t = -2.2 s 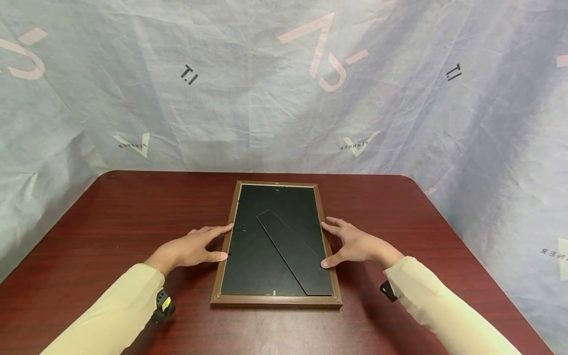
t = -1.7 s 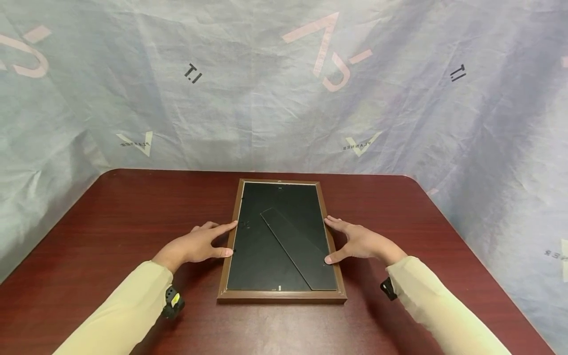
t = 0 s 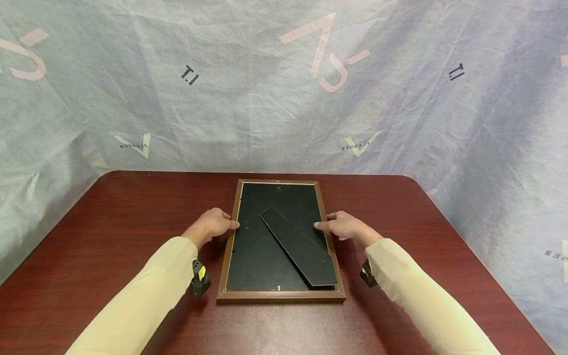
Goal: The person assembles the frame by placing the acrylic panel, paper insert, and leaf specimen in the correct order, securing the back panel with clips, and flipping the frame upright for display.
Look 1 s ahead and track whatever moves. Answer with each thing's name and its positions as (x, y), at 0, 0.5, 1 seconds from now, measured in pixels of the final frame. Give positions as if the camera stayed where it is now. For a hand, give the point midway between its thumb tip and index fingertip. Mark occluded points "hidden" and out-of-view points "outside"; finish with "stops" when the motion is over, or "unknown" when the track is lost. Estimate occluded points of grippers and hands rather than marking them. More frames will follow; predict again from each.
right hand: (325, 221) (323, 217) (326, 209)

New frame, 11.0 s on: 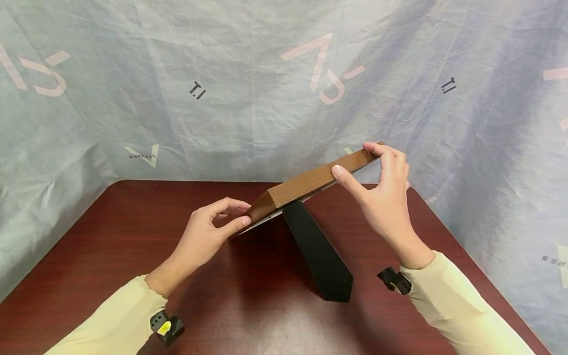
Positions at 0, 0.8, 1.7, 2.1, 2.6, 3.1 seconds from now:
brown wooden picture frame: (304, 189) (313, 194) (308, 196) (303, 199) (302, 199) (303, 205)
left hand: (254, 215) (283, 232) (278, 247) (293, 256) (291, 259) (256, 219)
right hand: (352, 156) (365, 154) (346, 174) (361, 173) (357, 182) (371, 175)

